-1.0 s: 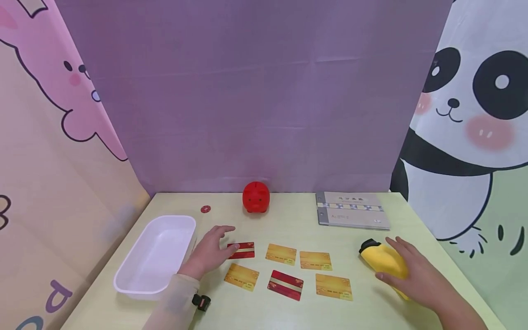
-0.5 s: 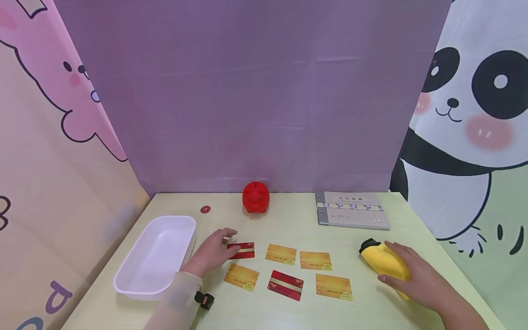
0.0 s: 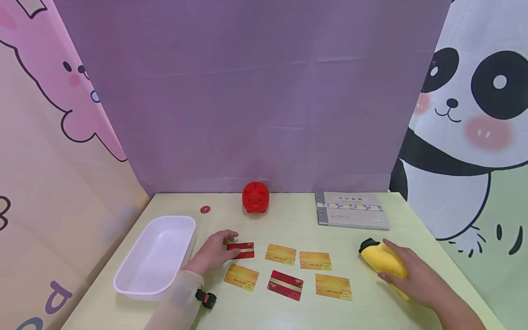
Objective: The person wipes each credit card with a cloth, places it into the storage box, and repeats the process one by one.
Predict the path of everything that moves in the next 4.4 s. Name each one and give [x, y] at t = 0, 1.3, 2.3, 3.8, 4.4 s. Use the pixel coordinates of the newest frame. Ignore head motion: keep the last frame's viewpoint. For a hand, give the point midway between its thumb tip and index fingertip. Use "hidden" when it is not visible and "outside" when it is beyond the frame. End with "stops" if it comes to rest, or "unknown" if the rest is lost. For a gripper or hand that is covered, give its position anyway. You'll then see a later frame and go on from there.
red credit card: [242, 250] [241, 249] [242, 250] [243, 241] [248, 242]
yellow cloth with black trim: [384, 261] [384, 262] [385, 262] [385, 253] [376, 245]
right hand: [385, 254] [387, 256] [388, 258] [391, 248] [383, 240]

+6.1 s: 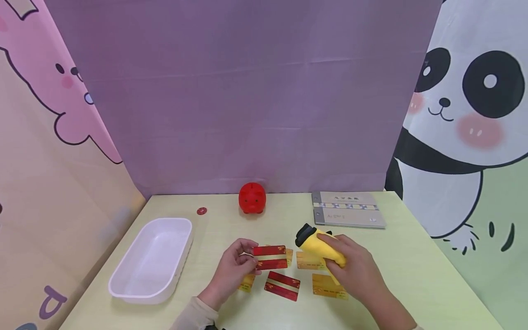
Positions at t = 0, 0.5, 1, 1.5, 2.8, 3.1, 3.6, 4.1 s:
yellow cloth with black trim: [320, 247] [309, 254] [302, 257] [292, 263] [295, 267] [302, 263] [310, 256] [311, 254]
left hand: [268, 247] [273, 249] [275, 251] [280, 254] [276, 252] [272, 251] stops
right hand: [330, 244] [319, 251] [312, 256] [304, 262] [306, 267] [313, 264] [321, 256] [322, 253]

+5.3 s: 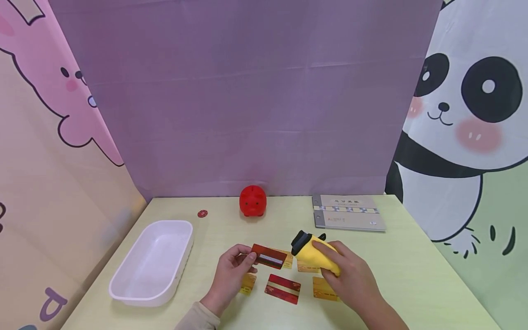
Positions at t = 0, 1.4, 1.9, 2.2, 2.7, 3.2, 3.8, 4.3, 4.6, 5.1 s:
yellow cloth with black trim: [314, 253] [309, 257] [304, 258] [298, 260] [293, 264] [291, 270] [303, 262] [293, 267] [294, 269] [310, 260]
left hand: [266, 250] [269, 248] [272, 249] [274, 252] [279, 255] [277, 256] [277, 254] [280, 258] [277, 255] [272, 253]
right hand: [326, 251] [319, 255] [315, 257] [310, 261] [305, 265] [302, 271] [312, 263] [305, 268] [306, 270] [321, 261]

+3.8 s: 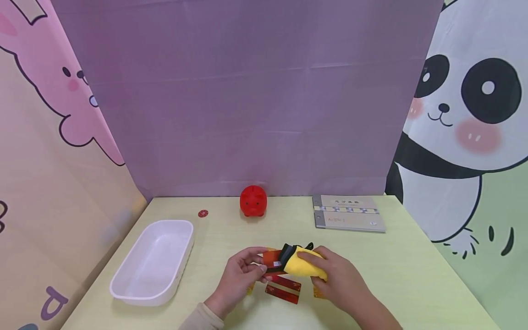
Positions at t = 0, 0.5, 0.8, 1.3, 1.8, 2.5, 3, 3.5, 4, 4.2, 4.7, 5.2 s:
red credit card: [275, 262] [270, 263] [270, 261] [276, 260] [273, 259] [269, 254] [259, 245] [226, 233] [193, 233] [179, 235] [157, 244] [167, 251]
yellow cloth with black trim: [304, 262] [294, 267] [294, 269] [310, 260] [335, 249] [344, 249] stops
left hand: [277, 254] [280, 258] [278, 255] [273, 253] [269, 251] [266, 249] [257, 242] [227, 233] [194, 236] [182, 237] [167, 241] [176, 248]
right hand: [313, 263] [306, 268] [306, 270] [321, 260] [344, 249] [351, 247] stops

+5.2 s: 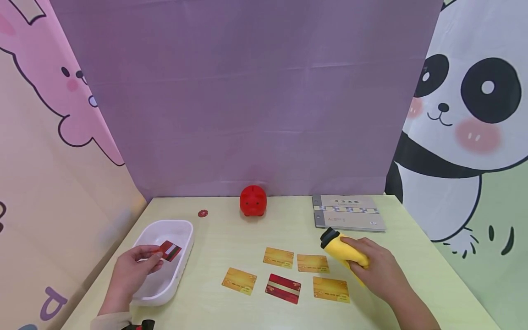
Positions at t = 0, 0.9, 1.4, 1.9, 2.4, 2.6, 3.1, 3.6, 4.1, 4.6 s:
red credit card: [167, 251] [172, 261] stops
yellow cloth with black trim: [344, 249] [344, 250] [349, 250] [355, 250] [357, 249] [358, 250] [359, 250] [356, 251] stops
left hand: [176, 248] [177, 251] [181, 244] [200, 239] [221, 243] [229, 246] [247, 257] [251, 263] [251, 267] [248, 273]
right hand: [352, 247] [352, 247] [356, 246] [361, 246] [364, 245] [364, 245] [365, 245] [363, 246] stops

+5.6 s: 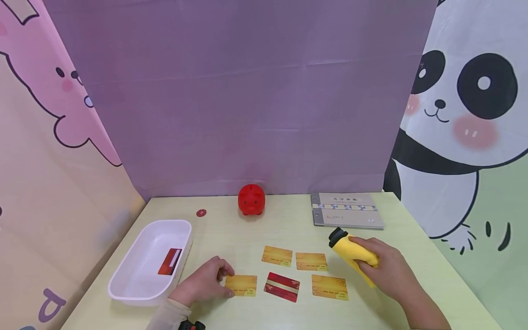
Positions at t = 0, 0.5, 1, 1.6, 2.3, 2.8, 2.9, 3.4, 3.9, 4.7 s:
gold credit card: [241, 285] [240, 284] [239, 284] [242, 271] [253, 265] [265, 266] [266, 267] [276, 268] [281, 269] [281, 276]
yellow cloth with black trim: [353, 250] [353, 250] [352, 250] [352, 250] [346, 251] [340, 252] [337, 252] [325, 254] [313, 259] [299, 268]
left hand: [246, 279] [246, 279] [245, 278] [247, 261] [254, 257] [264, 257] [265, 257] [272, 260] [277, 262] [284, 266]
right hand: [359, 246] [359, 246] [358, 246] [358, 246] [353, 248] [346, 248] [344, 248] [333, 251] [322, 257] [310, 268]

